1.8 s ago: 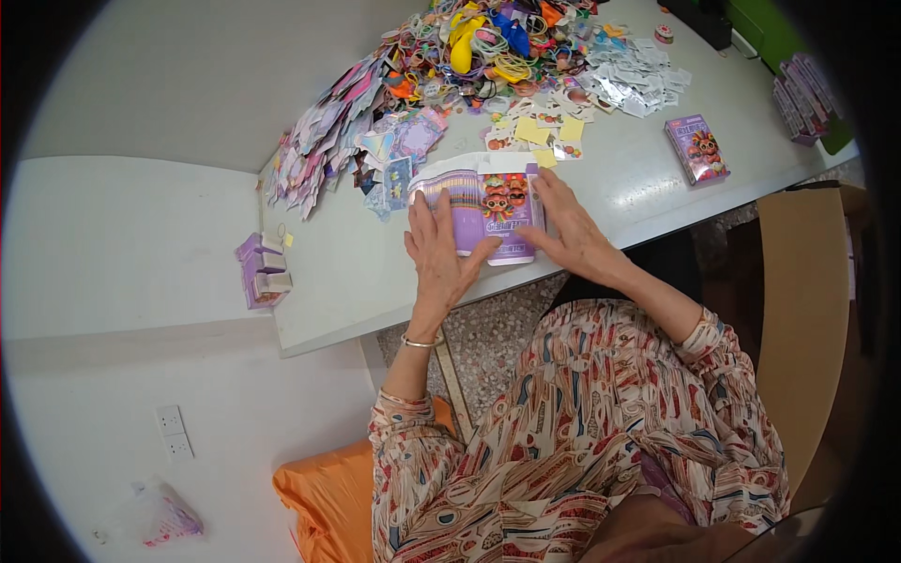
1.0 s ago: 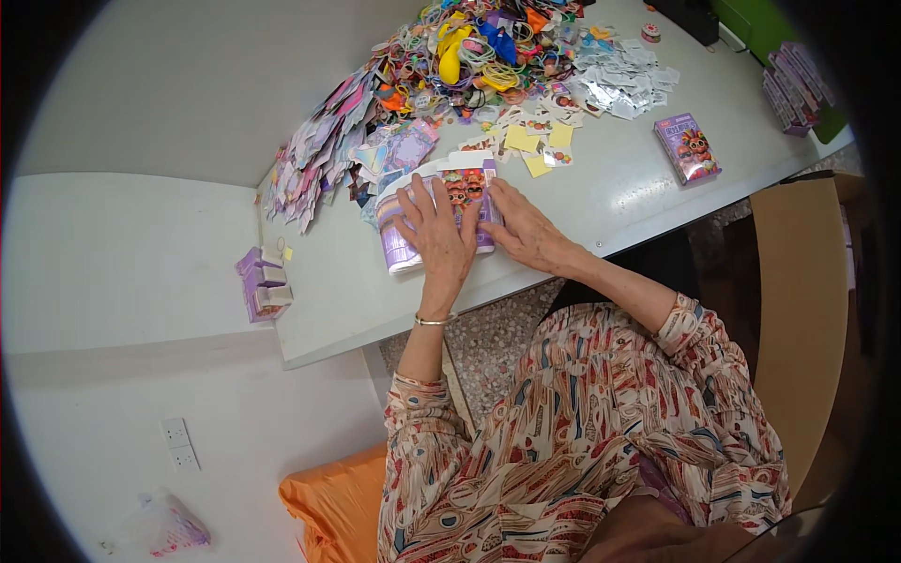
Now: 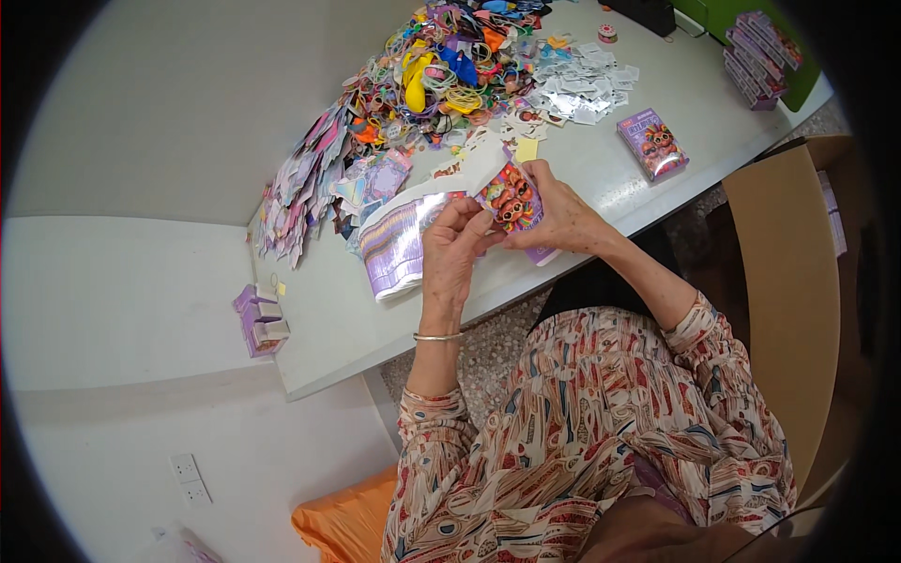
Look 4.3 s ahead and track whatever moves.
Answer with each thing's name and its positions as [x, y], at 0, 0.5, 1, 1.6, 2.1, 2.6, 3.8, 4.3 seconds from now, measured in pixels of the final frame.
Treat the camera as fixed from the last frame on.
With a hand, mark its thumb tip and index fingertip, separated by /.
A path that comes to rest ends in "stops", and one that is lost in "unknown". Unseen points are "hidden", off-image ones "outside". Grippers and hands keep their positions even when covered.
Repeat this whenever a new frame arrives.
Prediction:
purple cartoon carton: [514, 204] [529, 210] [552, 235] [561, 235] [562, 241] [561, 246] [569, 262] [572, 252]
left hand: [487, 210]/[485, 203] [505, 222]/[480, 188] [531, 254]/[521, 185] [527, 223]/[518, 195] [519, 219]/[520, 208] [516, 221]/[518, 215] [525, 231]/[525, 218] [525, 249]/[521, 233]
right hand: [508, 243]/[523, 167] [525, 241]/[512, 191] [552, 267]/[536, 227] [554, 258]/[538, 218] [558, 269]/[540, 227] [558, 275]/[545, 235] [544, 229]/[548, 244] [550, 211]/[554, 228]

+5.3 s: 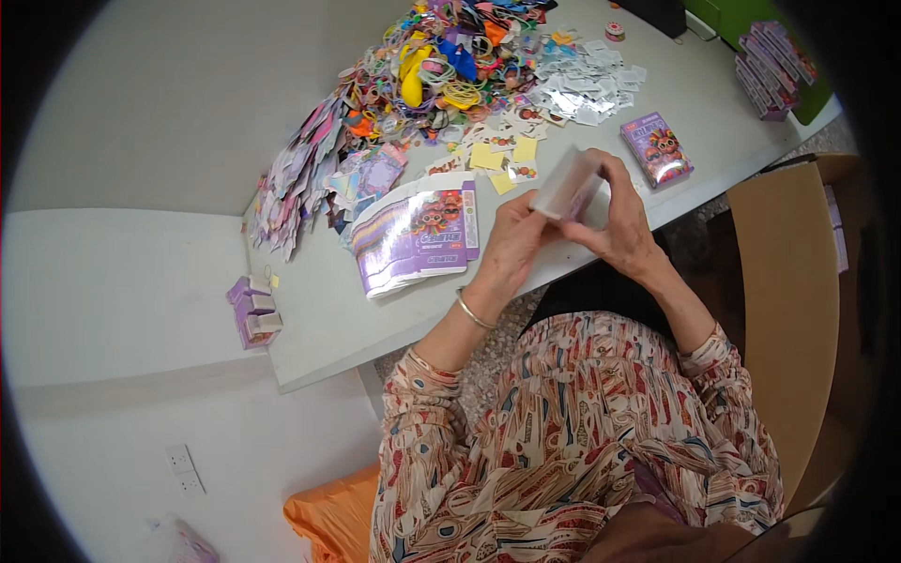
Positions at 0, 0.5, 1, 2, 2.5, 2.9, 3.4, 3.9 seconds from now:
purple cartoon carton: [570, 190] [563, 178] [541, 165] [570, 158] [584, 155] [581, 156] [590, 165] [597, 170]
pink and purple decorative card: [380, 172] [387, 162] [343, 167] hidden hidden hidden hidden hidden
left hand: [548, 195]/[557, 190] [406, 171]/[381, 162] [336, 157]/[331, 157] [462, 124]/[459, 118] [490, 169]/[479, 150] [480, 128]/[474, 132] [552, 90]/[547, 82] [553, 77]/[550, 68]
right hand: [566, 222]/[601, 151] [555, 204]/[583, 145] [539, 197]/[562, 139] [559, 184]/[590, 131] [573, 183]/[607, 132] [574, 185]/[606, 133] [585, 200]/[616, 147] [588, 202]/[627, 145]

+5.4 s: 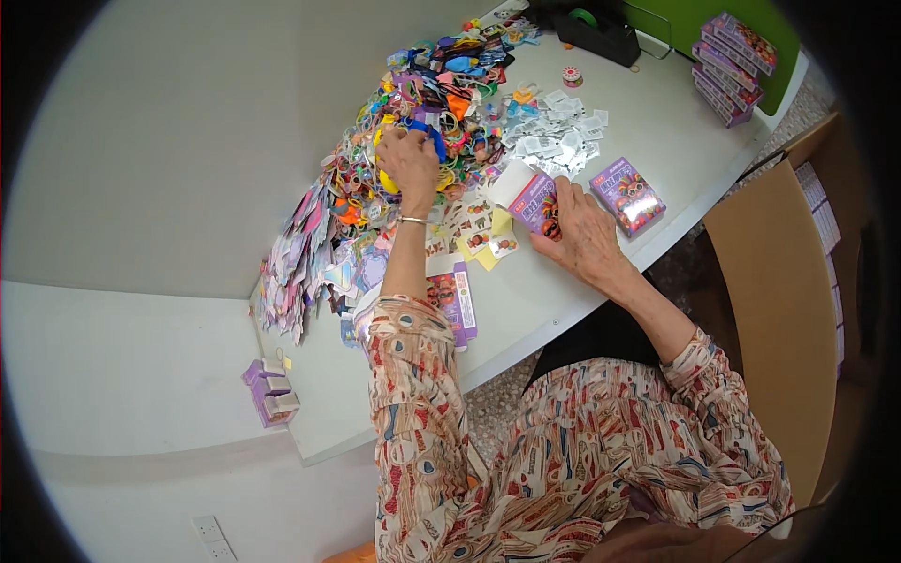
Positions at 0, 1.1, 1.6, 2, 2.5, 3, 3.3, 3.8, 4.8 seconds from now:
purple cartoon carton: [539, 204] [537, 208] [534, 213] [518, 232] [530, 226] [538, 225] [541, 224] [540, 232] [541, 239]
blue balloon: [429, 139] [425, 217] [417, 220] [501, 212] [500, 210] [514, 214] [516, 207] hidden hidden
left hand: [427, 139]/[416, 136] [419, 218]/[404, 219] [414, 215]/[406, 209] [485, 213]/[483, 208] [484, 206]/[481, 189] [503, 209]/[508, 192] [519, 229]/[493, 188] [526, 236]/[515, 210] [517, 224]/[518, 213]
right hand: [540, 237]/[559, 188] [544, 237]/[560, 184] [542, 241]/[553, 188] [533, 262]/[534, 204] [534, 257]/[543, 196] [536, 253]/[548, 183] [534, 252]/[550, 173] [541, 254]/[540, 188] [541, 263]/[537, 200]

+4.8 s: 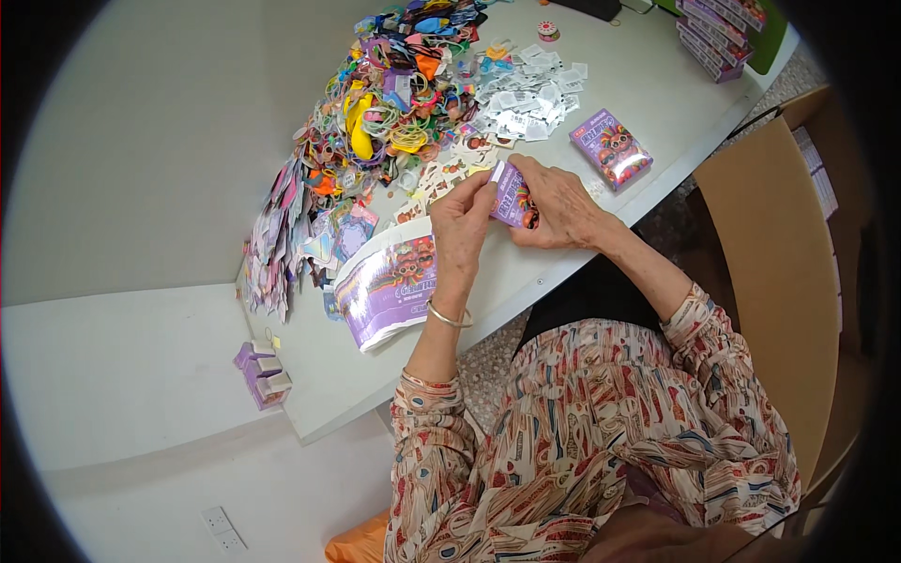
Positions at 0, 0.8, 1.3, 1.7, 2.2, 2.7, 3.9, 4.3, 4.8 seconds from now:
purple cartoon carton: [517, 197] [519, 196] [519, 192] [602, 133] [658, 84] [667, 92] stops
purple cartoon carton: hidden hidden hidden [425, 268] [425, 268] [421, 273] [524, 227] [518, 247] [527, 233]
left hand: [493, 183]/[494, 172] [499, 208]/[492, 177] [498, 203]/[467, 172] [457, 260]/[432, 235] [433, 279]/[396, 246] [429, 255]/[409, 239] [496, 233]/[481, 193] [495, 266]/[487, 216] [477, 219]/[480, 202]
right hand: [521, 223]/[514, 158] [514, 224]/[511, 151] [519, 210]/[518, 144] [596, 154]/[609, 101] [645, 98]/[652, 55] [515, 219]/[522, 164] [515, 255]/[518, 211] [516, 279]/[510, 230] [522, 261]/[523, 213]

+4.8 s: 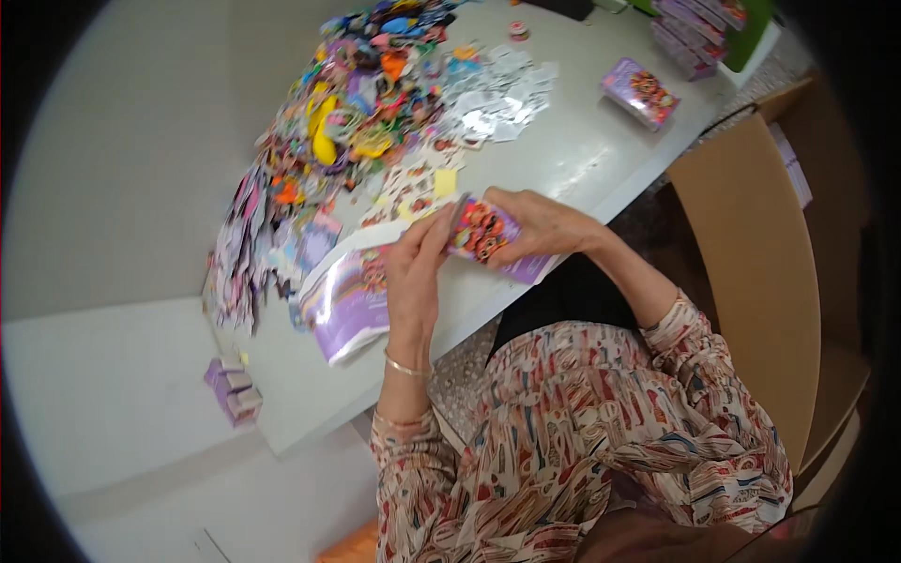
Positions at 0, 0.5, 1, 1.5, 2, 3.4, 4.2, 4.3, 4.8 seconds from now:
purple cartoon carton: [496, 239] [501, 244] [524, 254] [503, 219] [519, 187] [501, 189] [497, 186] [498, 187] [490, 186]
lavender decorative card: hidden hidden hidden hidden [311, 253] hidden [316, 240] [317, 240] [307, 234]
left hand: [443, 226]/[445, 208] [453, 234]/[450, 214] [479, 246]/[480, 222] [469, 222]/[472, 209] [448, 232]/[441, 221] [338, 219]/[319, 226] [324, 262]/[303, 241] [324, 261]/[302, 242] [287, 238]/[287, 240]
right hand: [491, 268]/[490, 219] [496, 272]/[492, 225] [497, 261]/[495, 225] [542, 288]/[501, 167] [520, 222]/[527, 148] [517, 225]/[513, 150] [517, 222]/[513, 149] [517, 222]/[513, 149] [508, 223]/[504, 147]

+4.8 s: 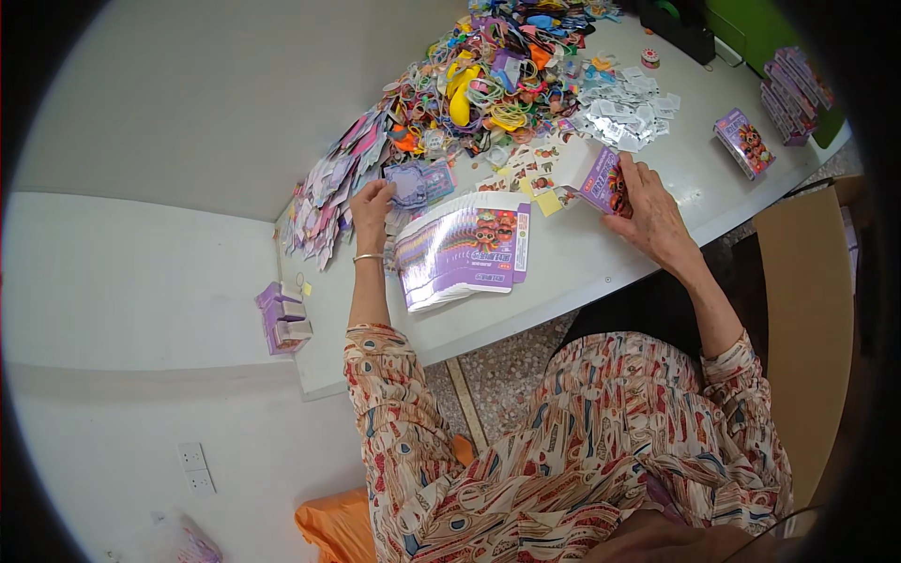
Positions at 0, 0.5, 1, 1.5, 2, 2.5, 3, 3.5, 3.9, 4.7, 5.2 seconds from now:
purple cartoon carton: [607, 184] [580, 187] [576, 193] [669, 168] [677, 171] [638, 171] [634, 177] [631, 184] [652, 172] [643, 176] [613, 206]
lavender decorative card: [412, 184] [457, 134] [553, 165] [668, 141] [685, 143] [646, 145] [649, 146] [653, 147] [655, 147] [645, 155] hidden
small silver sachet: hidden hidden hidden hidden hidden [580, 115] [614, 140] [616, 142] hidden hidden hidden
left hand: [391, 184]/[390, 185] [447, 148]/[429, 135] [516, 178]/[515, 164] [593, 141]/[583, 136] [580, 111]/[569, 113] [572, 102]/[573, 110] [612, 141]/[602, 137] [616, 155]/[607, 153] [576, 146]/[573, 144] [551, 177]/[541, 172] [596, 201]/[601, 194]
right hand: [614, 223]/[626, 153] [587, 224]/[596, 158] [579, 232]/[598, 179] [665, 201]/[692, 163] [674, 205]/[702, 175] [644, 210]/[668, 170] [636, 216]/[658, 174] [635, 217]/[656, 176] [655, 206]/[678, 169] [648, 214]/[670, 173] [622, 241]/[638, 192]

